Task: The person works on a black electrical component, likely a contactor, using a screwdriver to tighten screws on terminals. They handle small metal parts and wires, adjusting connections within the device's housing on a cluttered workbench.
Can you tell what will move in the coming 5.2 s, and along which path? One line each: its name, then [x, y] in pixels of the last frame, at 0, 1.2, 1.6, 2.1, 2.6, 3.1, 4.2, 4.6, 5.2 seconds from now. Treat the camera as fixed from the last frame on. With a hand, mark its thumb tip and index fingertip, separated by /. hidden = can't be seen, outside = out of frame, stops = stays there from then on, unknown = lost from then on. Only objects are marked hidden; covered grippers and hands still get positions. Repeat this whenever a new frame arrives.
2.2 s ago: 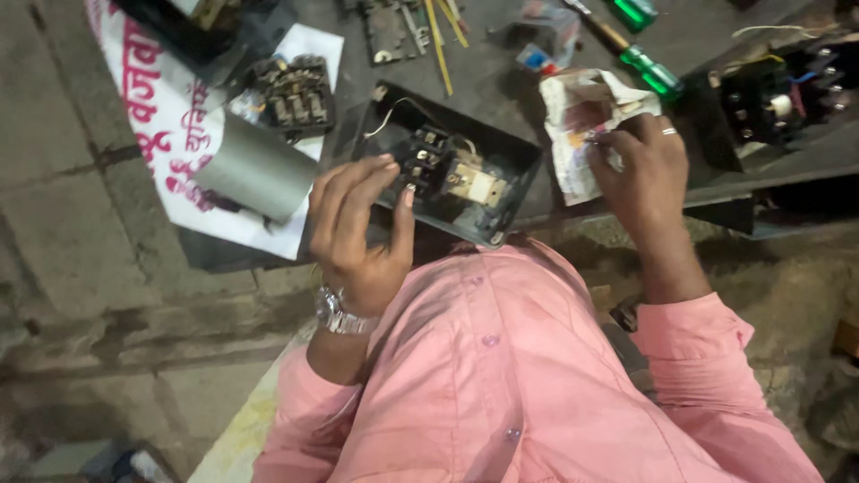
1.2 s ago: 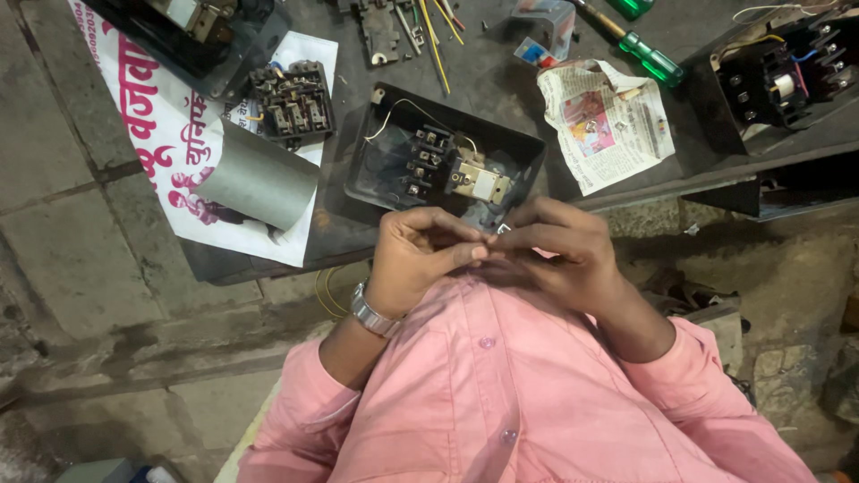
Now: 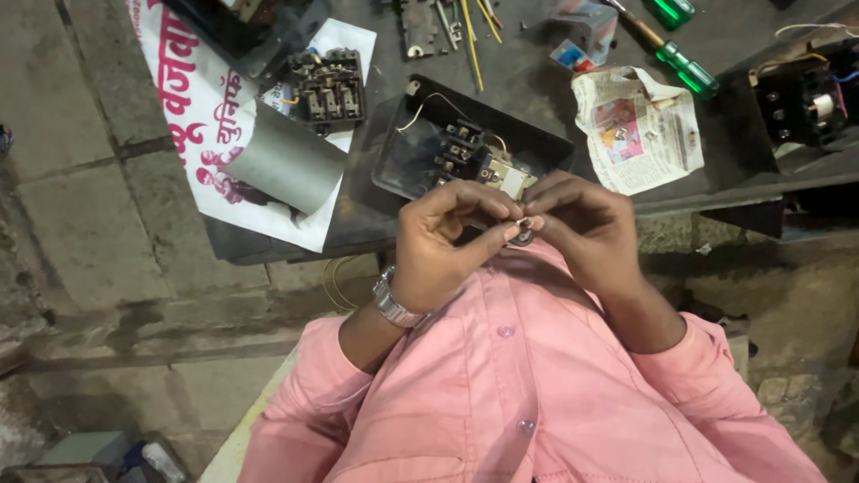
small metal contact clip: [525, 223] [493, 217] [482, 200] [486, 167] [501, 127] [499, 122] [500, 122] hidden hidden
left hand: [510, 228]/[502, 211] [486, 227]/[485, 219] [473, 209]/[480, 196] [473, 183]/[478, 170] [480, 139]/[492, 122] [472, 141]/[491, 117] [478, 136]/[486, 113] [489, 130]/[497, 111] [491, 133]/[498, 114]
right hand: [528, 222]/[532, 212] [503, 224]/[501, 210] [487, 218]/[489, 196] [491, 186]/[498, 166] [504, 150]/[508, 130] [501, 144]/[507, 128] [506, 143]/[517, 133] [511, 133]/[531, 125] [516, 140]/[523, 125]

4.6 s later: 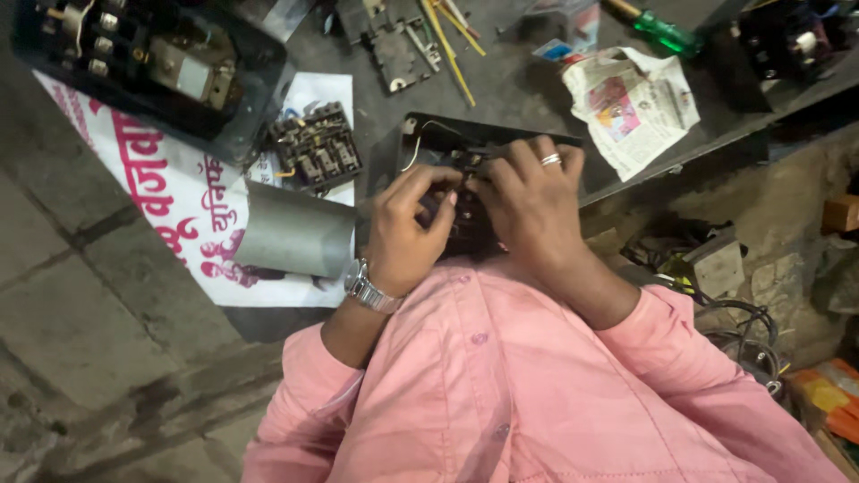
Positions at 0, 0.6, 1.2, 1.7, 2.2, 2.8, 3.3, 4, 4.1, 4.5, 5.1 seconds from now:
black metal contactor box: [483, 181] [483, 181] [483, 181] [483, 181] [483, 181] [483, 181] [483, 181] [483, 181] [486, 177] [502, 168] [525, 157]
left hand: [452, 191]/[454, 173] [454, 193]/[456, 175] [450, 198]/[452, 180] [453, 197]/[454, 178] [453, 197]/[455, 177] [450, 197]/[453, 175] [448, 196]/[450, 175] [443, 200]/[443, 180] [436, 198]/[436, 182] [440, 194]/[439, 177] [441, 202]/[444, 186]
right hand: [472, 184]/[489, 174] [478, 190]/[482, 176] [472, 193]/[482, 173] [467, 183]/[484, 180] [472, 186]/[482, 170] [484, 186]/[481, 161] [470, 165]/[480, 160] [463, 165]/[480, 158] [469, 170]/[489, 162] [490, 159]/[502, 149] [520, 142]/[529, 136]

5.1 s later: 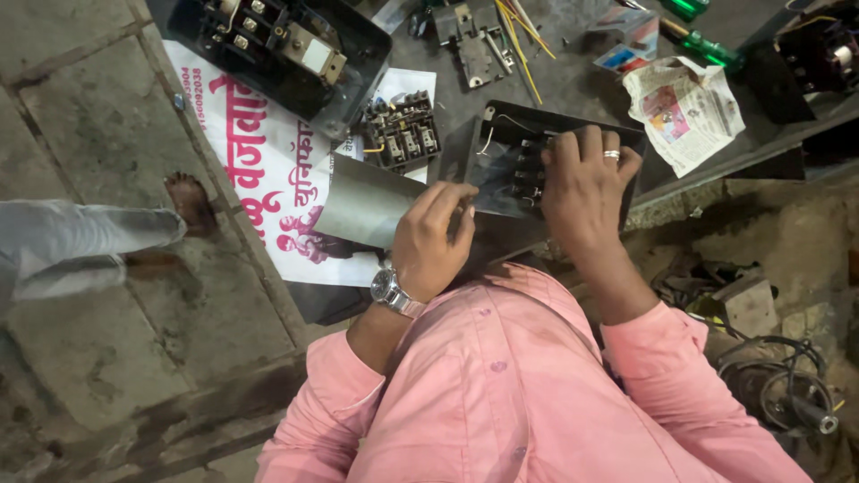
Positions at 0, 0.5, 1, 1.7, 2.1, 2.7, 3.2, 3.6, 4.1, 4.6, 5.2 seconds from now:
black metal contactor box: [553, 169] [542, 171] [535, 173] [524, 178] [510, 184] [501, 179] [498, 156] [500, 154] [507, 157] [515, 164] [505, 171]
left hand: [468, 207]/[471, 191] [467, 206]/[471, 187] [460, 193]/[462, 175] [441, 177]/[431, 176] [429, 194]/[422, 196] [438, 225]/[429, 231] [451, 227]/[442, 228] [428, 218]/[422, 216] [437, 163]/[416, 161] [454, 192]/[439, 213] [461, 203]/[448, 220]
right hand: [548, 153]/[558, 147] [532, 158]/[547, 157] [525, 160]/[534, 155] [503, 164]/[517, 161] [501, 186]/[499, 168] [604, 136]/[610, 127] [622, 138]/[620, 129] [628, 140]/[634, 134] [651, 139]/[652, 130] [580, 213]/[589, 203] [513, 216]/[522, 209]

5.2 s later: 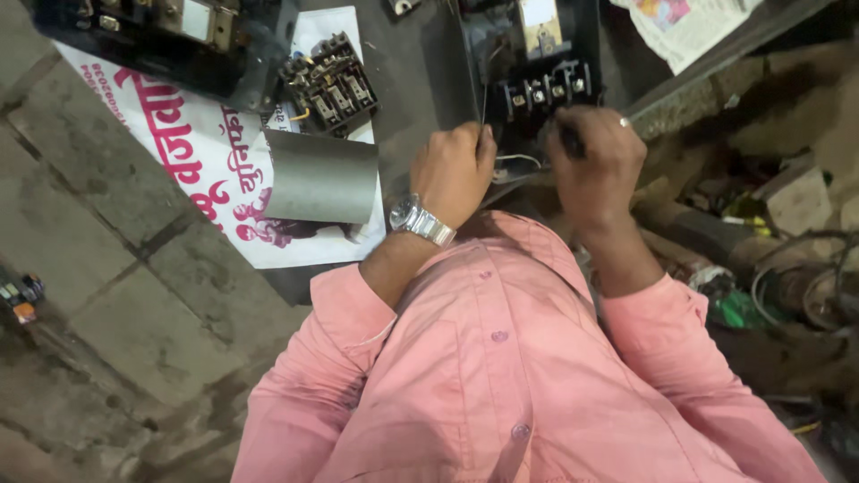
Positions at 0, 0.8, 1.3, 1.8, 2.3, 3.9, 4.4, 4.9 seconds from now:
black metal contactor box: [537, 78] [531, 74] [533, 73] [534, 70] [531, 69] [539, 63] [504, 63] [471, 86]
left hand: [492, 125]/[479, 149] [490, 127]/[475, 150] [492, 126]/[476, 149] [493, 126]/[478, 147] [494, 125]/[478, 148] [503, 121]/[483, 145] [480, 141]/[443, 108] [499, 149]/[434, 75]
right hand: [554, 129]/[564, 118] [543, 122]/[556, 114] [545, 120]/[559, 111] [544, 118]/[558, 106] [554, 117]/[560, 108] [580, 146]/[584, 133] unknown

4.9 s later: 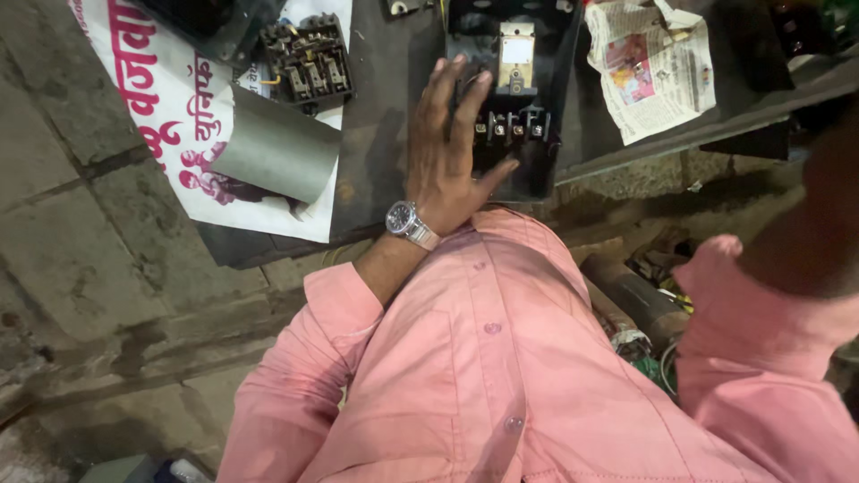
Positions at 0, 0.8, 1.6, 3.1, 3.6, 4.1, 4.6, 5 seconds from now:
black metal contactor box: [510, 97] [515, 110] [517, 108] [520, 108] [503, 118] stops
green-handled screwdriver with brass collar: hidden [591, 169] [571, 171] [610, 174] [618, 174] [593, 170] [550, 184] [522, 190]
left hand: [517, 164]/[481, 76] [499, 162]/[474, 76] [504, 156]/[479, 73] [477, 139]/[499, 80] [651, 60]/[680, 59] outside [462, 157]/[460, 140] [476, 177]/[477, 129]
right hand: [813, 120]/outside [626, 187]/[692, 151] [596, 193]/[637, 164] [587, 195]/[609, 156] [576, 234]/[577, 196] [572, 237]/[561, 204] [583, 219]/[596, 178] [542, 209]/[554, 179]

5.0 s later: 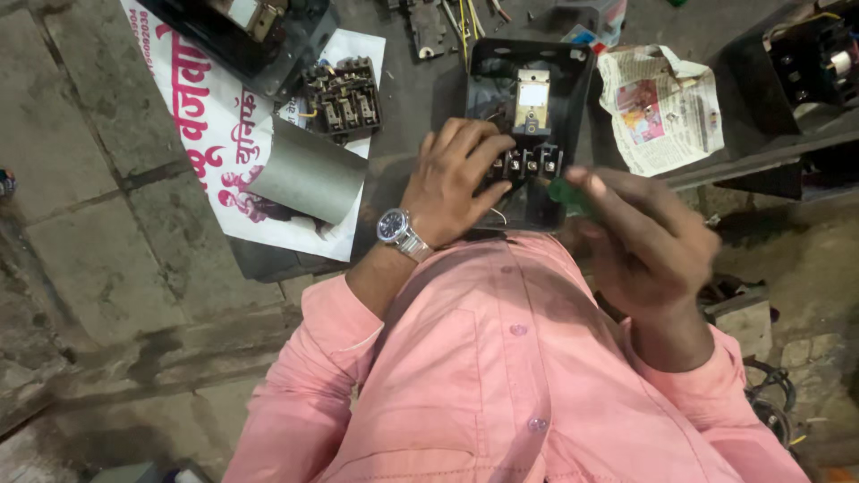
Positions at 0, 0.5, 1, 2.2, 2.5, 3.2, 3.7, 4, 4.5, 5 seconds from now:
black metal contactor box: [523, 137] [526, 134] [540, 143] [492, 126] [501, 133] [563, 126] [537, 102] [540, 101] [558, 89] [558, 89]
green-handled screwdriver with brass collar: [558, 189] [573, 186] [670, 137] [654, 249] [651, 245] [668, 158] [620, 145] [629, 135] [546, 222] [637, 199]
small metal contact clip: hidden hidden hidden hidden hidden [450, 198] [428, 220] [443, 214] [500, 195] hidden
small silver screw: hidden hidden hidden hidden hidden [451, 190] [429, 208] [443, 204] [495, 188] [497, 181]
left hand: [504, 186]/[509, 141] [493, 185]/[505, 143] [482, 188]/[466, 160] [478, 102]/[524, 89] [482, 109]/[513, 112] [446, 147]/[488, 135] [384, 151]/[461, 130] [396, 144]/[473, 135] [466, 122]/[536, 137] [475, 124]/[527, 138]
right hand: [575, 209]/[591, 178] [597, 196]/[619, 162] [632, 151]/[658, 126] [526, 223]/[554, 124] [530, 218]/[529, 116] [619, 178]/[634, 93] [585, 140]/[592, 86] [593, 121]/[594, 87] [500, 216]/[514, 190] [592, 185]/[600, 176]

